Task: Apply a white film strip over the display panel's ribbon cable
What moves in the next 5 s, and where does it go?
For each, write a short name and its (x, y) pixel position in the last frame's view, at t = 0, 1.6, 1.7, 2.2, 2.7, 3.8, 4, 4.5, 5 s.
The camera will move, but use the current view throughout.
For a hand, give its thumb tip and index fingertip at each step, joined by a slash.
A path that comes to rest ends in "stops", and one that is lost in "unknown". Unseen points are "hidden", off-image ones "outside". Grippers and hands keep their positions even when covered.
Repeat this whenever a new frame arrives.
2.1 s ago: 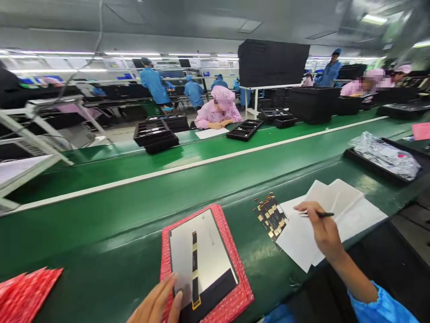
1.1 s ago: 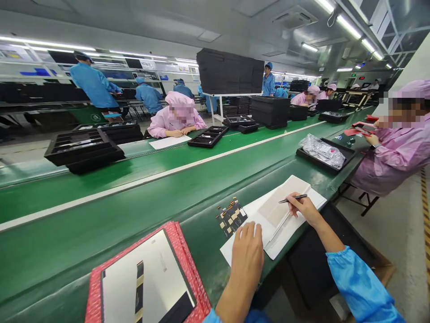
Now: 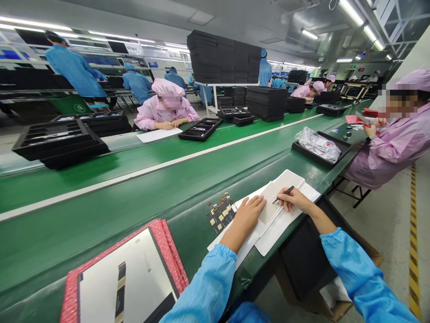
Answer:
black tweezers: (284, 195) (267, 240) (255, 248) (210, 265) (195, 270) stops
white-grey film strip: (269, 212) (230, 248) (220, 259) (176, 305) outside outside stops
left hand: (262, 213)/(267, 203) (211, 260)/(218, 254) (198, 272)/(201, 277) outside outside outside stops
right hand: (278, 196)/(281, 200) (253, 246)/(253, 247) (241, 256)/(240, 257) (197, 278)/(199, 283) (182, 281)/(184, 288) (183, 280)/(183, 287) stops

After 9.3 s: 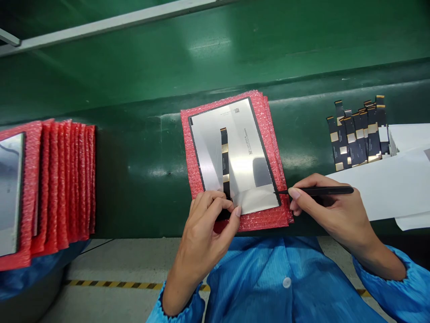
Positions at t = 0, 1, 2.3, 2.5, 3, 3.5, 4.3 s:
black tweezers: (316, 191) (315, 190) (316, 192) (315, 192) (339, 189) (347, 191) (348, 190)
left hand: (238, 210)/(235, 213) (241, 212)/(234, 211) (239, 212)/(228, 196) (234, 214)/(228, 191) (237, 216)/(235, 195) (269, 228)/(280, 211) (278, 222)/(288, 200)
right hand: (291, 192)/(292, 197) (291, 193)/(291, 197) (292, 194)/(292, 198) (292, 192)/(293, 199) (307, 186)/(306, 179) (316, 187)/(316, 170) (321, 186)/(316, 168)

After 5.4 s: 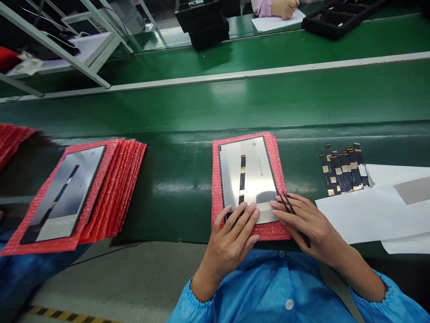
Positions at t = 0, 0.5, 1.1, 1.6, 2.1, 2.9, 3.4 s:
black tweezers: (296, 220) (303, 211) (295, 218) (295, 218) (295, 218) (293, 217) (299, 210)
left hand: (257, 235)/(264, 217) (257, 236)/(262, 216) (255, 244)/(257, 223) (243, 233)/(241, 212) (250, 223)/(243, 205) (260, 221)/(255, 200) (216, 190)/(216, 187)
right hand: (285, 225)/(273, 213) (296, 215)/(280, 201) (285, 223)/(272, 211) (285, 224)/(272, 211) (285, 224)/(272, 210) (288, 223)/(273, 210) (289, 218)/(280, 199)

